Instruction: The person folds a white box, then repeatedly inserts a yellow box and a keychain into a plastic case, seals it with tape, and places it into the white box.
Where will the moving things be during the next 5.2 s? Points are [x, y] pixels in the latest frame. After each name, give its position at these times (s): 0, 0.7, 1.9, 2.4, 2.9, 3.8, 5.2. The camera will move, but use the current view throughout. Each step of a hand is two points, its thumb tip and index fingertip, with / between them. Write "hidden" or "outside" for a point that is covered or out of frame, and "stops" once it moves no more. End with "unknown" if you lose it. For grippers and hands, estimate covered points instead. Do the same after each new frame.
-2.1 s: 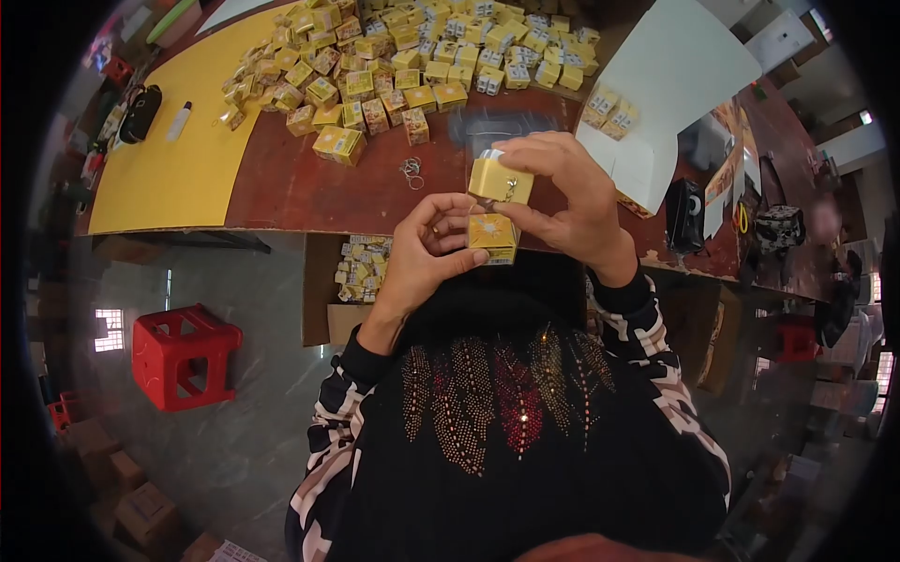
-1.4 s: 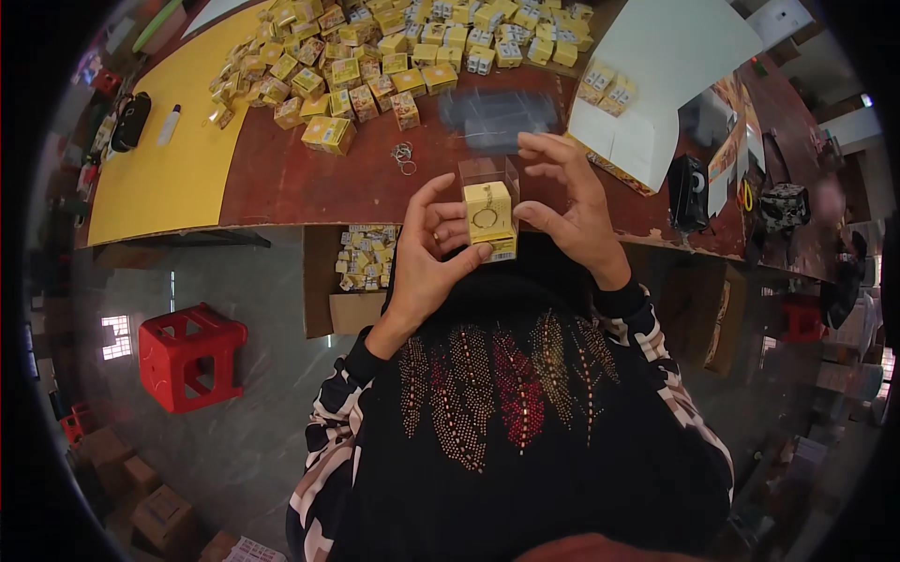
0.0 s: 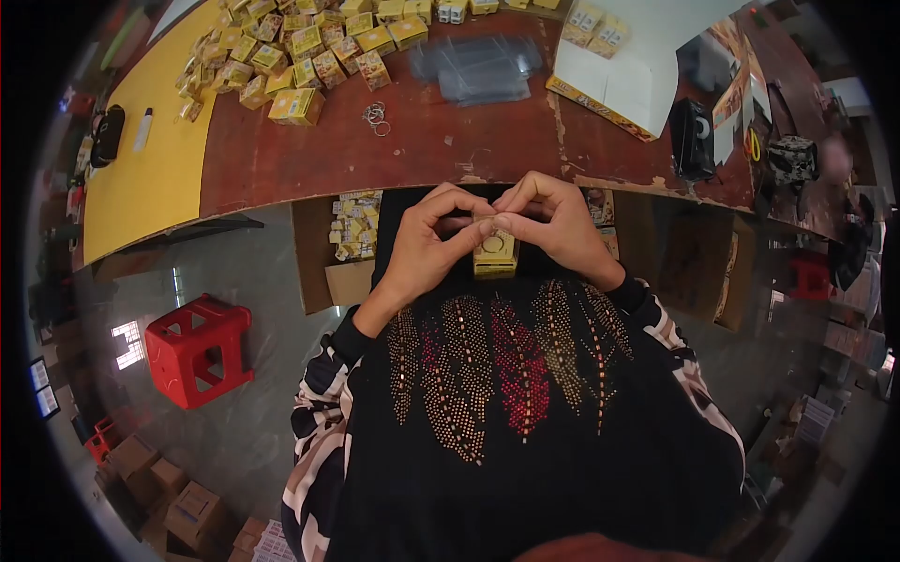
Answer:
clear plastic case: [494, 244] [495, 247] [496, 232] [499, 233] [498, 220] [506, 174] [553, 181]
small yellow box: [494, 266] [495, 268] [496, 251] [498, 253] [500, 243] [501, 192] [545, 162]
yellow carton keychain: [494, 240] [495, 243] [499, 219] [503, 222] [501, 210] [509, 168] [569, 199]
left hand: [488, 226]/[489, 216] [483, 253]/[491, 233] [484, 225]/[486, 207] [488, 223]/[490, 206] [483, 215]/[484, 197] [504, 201]/[511, 187] [537, 232]/[570, 224]
right hand: [500, 220]/[508, 214] [507, 240]/[514, 239] [711, 163]/[708, 161] [706, 181]/[704, 178] [722, 181]/[720, 181] [533, 188]/[541, 154] [589, 147]/[547, 164]

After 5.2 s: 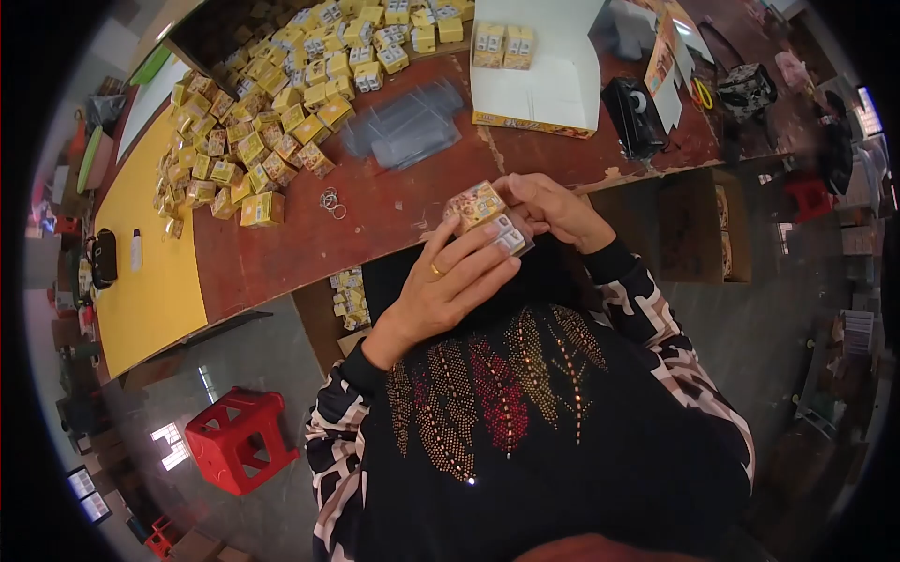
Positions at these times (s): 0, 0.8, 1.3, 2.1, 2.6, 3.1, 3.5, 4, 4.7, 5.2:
clear plastic case: [491, 219] [579, 60] [547, 51] stops
small yellow box: [477, 205] [568, 62] [544, 62] stops
yellow carton keychain: [506, 233] [588, 55] [549, 44] stops
clear plastic case: hidden hidden [416, 107] [409, 106] [402, 165] [403, 203] [397, 216] [354, 244] [338, 301] [340, 261]
small yellow box: [315, 160] [315, 160] [315, 160] [315, 160] [315, 160] [315, 160] [315, 160] [315, 160] [312, 161] [396, 184]
left hand: [486, 273]/[509, 259] [415, 152]/[409, 109] [403, 120]/[388, 91] [376, 101]/[376, 89] [381, 154]/[381, 134] [383, 189]/[386, 169] [409, 249]/[362, 195] [377, 264]/[325, 229] [309, 290]/[317, 270] [348, 286]/[327, 257]
right hand: [511, 177]/[483, 204] [587, 64]/[595, 34] [556, 52]/[550, 34] [447, 99]/[436, 76] [428, 150]/[411, 135] [422, 178]/[423, 178] [397, 196]/[406, 199] [344, 232]/[360, 231] [313, 178]/[295, 149] [401, 177]/[383, 158]

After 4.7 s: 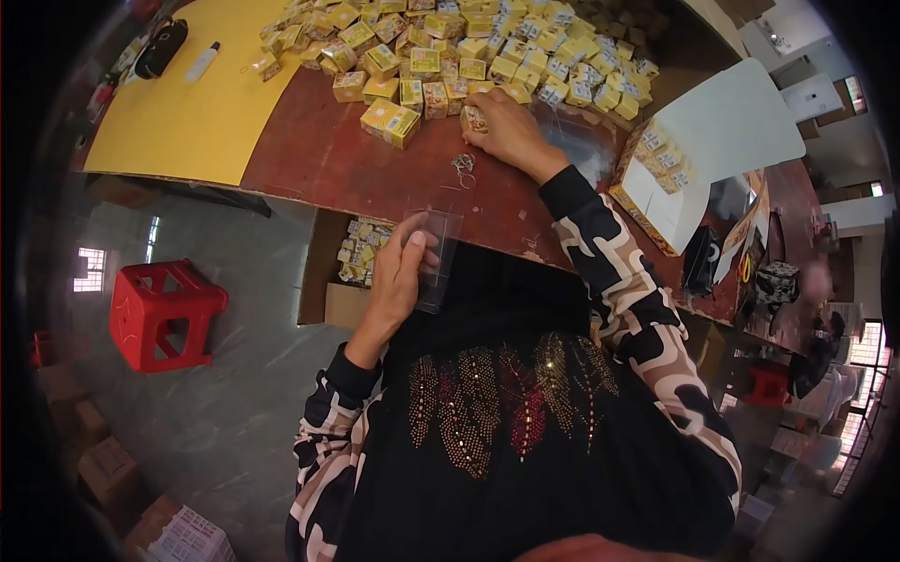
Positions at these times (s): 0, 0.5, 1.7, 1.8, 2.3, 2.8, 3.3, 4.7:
clear plastic case: [435, 261] [472, 230] [541, 256] [542, 259] [549, 275] [562, 279] [558, 280] [524, 242]
small yellow box: [475, 121] [552, 201] [552, 240] [549, 243] [548, 246] [561, 261] [558, 265] [511, 263]
left hand: [420, 234]/[426, 219] [468, 257]/[456, 216] [538, 273]/[529, 228] [541, 272]/[531, 226] [546, 264]/[543, 224] [560, 273]/[551, 226] [558, 276]/[556, 227] [512, 268]/[519, 229]
right hand: [470, 136]/[473, 100] [573, 203]/[558, 174] [564, 253]/[560, 225] [562, 255]/[557, 229] [560, 266]/[562, 229] [577, 261]/[583, 252] [576, 246]/[573, 242] [568, 102]/[572, 78]

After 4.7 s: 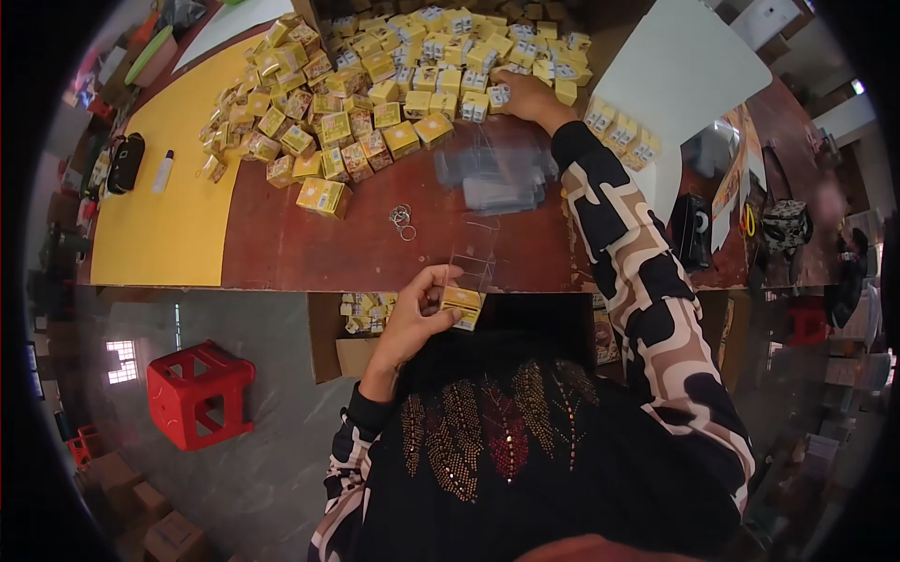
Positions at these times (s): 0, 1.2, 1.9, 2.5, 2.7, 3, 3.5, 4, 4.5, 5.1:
clear plastic case: [465, 285] [483, 284] [505, 329] [506, 356] [507, 359] [505, 356] [507, 358] [508, 336] [517, 331] [527, 326]
small yellow box: [460, 308] [484, 298] [506, 350] [505, 373] [506, 375] [505, 375] [507, 375] [508, 356] [515, 351] [527, 347]
yellow carton keychain: [499, 97] [485, 274] [506, 328] [508, 357] [509, 361] [508, 358] [510, 359] [516, 331] [527, 326] [538, 319]
left hand: [458, 314]/[459, 273] [489, 310]/[460, 260] [501, 345]/[493, 297] [496, 345]/[495, 329] [500, 344]/[499, 333] [496, 333]/[495, 326] [496, 360]/[501, 338] [497, 345]/[501, 318] [505, 335]/[509, 306] [515, 327]/[516, 297]
right hand: [498, 110]/[495, 83] [500, 246]/[492, 232] [513, 319]/[506, 292] [514, 339]/[515, 334] [511, 342]/[515, 334] [507, 326]/[510, 324] [516, 344]/[515, 338] [677, 239]/[673, 235] [703, 247]/[698, 247] [700, 269]/[696, 270]

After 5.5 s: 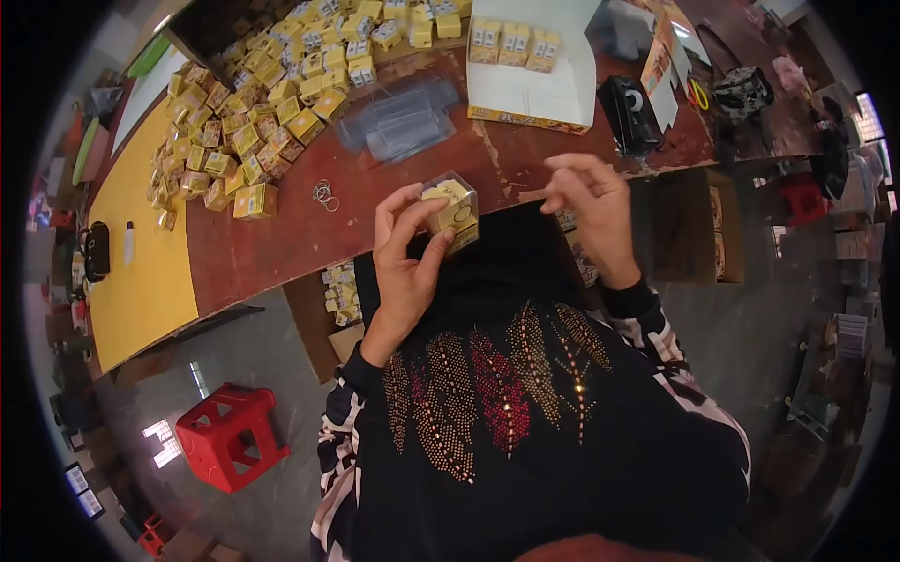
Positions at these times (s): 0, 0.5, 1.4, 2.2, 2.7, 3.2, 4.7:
clear plastic case: [451, 211] [444, 204] [440, 221] [450, 231] [444, 218] [436, 199] [523, 257]
small yellow box: [458, 235] [444, 225] [452, 242] [458, 252] [457, 237] [453, 216] [524, 279]
yellow carton keychain: [450, 205] [444, 200] [434, 209] [445, 219] [436, 205] [426, 187] [523, 251]
left hand: [446, 232]/[441, 201] [442, 236]/[446, 211] [430, 229]/[408, 201] [441, 237]/[424, 209] [429, 221]/[411, 195] [426, 212]/[397, 185] [490, 261]/[507, 210]
right hand: [558, 176]/[548, 157] [469, 207]/[466, 172] [531, 184]/[531, 170] [665, 129]/[661, 129] [660, 149]/[659, 149] [473, 229]/[473, 173] [552, 266]/[469, 237]

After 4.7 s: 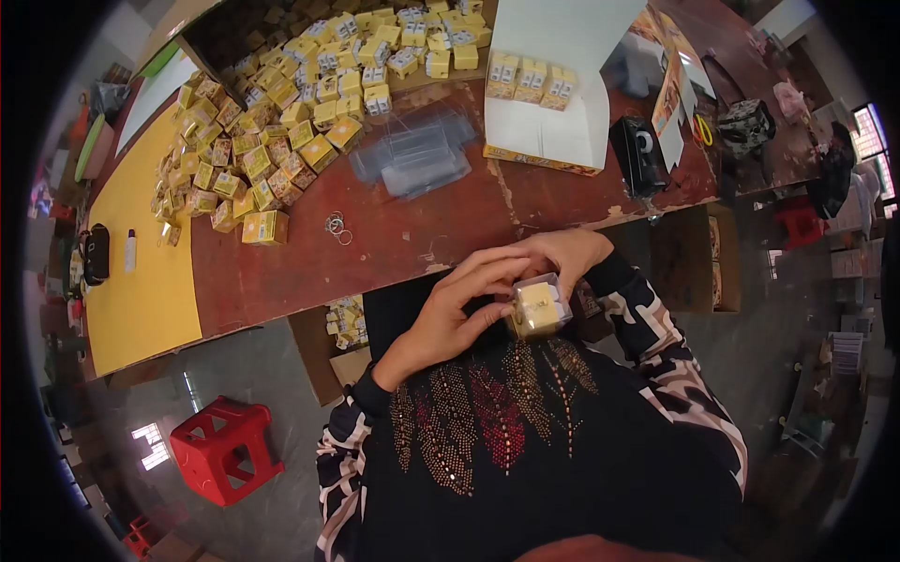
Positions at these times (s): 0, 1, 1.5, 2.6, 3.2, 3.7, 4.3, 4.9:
clear plastic case: [539, 305] [581, 90] stops
small yellow box: [537, 325] [578, 101] stops
yellow carton keychain: [539, 299] [584, 84] stops
clear plastic case: hidden hidden [425, 135] [425, 215] [348, 293] [236, 326] [365, 300] [401, 285]
small yellow box: [274, 228] [274, 228] [274, 228] [274, 228] [274, 228] [278, 225] [457, 229] [461, 226]
left hand: [509, 310]/[528, 264] [515, 193]/[531, 158] [417, 143]/[400, 99] [408, 186]/[410, 174] [343, 297]/[330, 270] [224, 352]/[226, 325] [357, 307]/[340, 273] [394, 294]/[374, 261]
right hand: [567, 317]/[486, 283] [593, 100]/[588, 68] [591, 100]/[595, 52] [459, 210]/[436, 194] [356, 172]/[350, 175] [272, 247]/[261, 209] [476, 229]/[434, 227] [470, 238]/[460, 192]

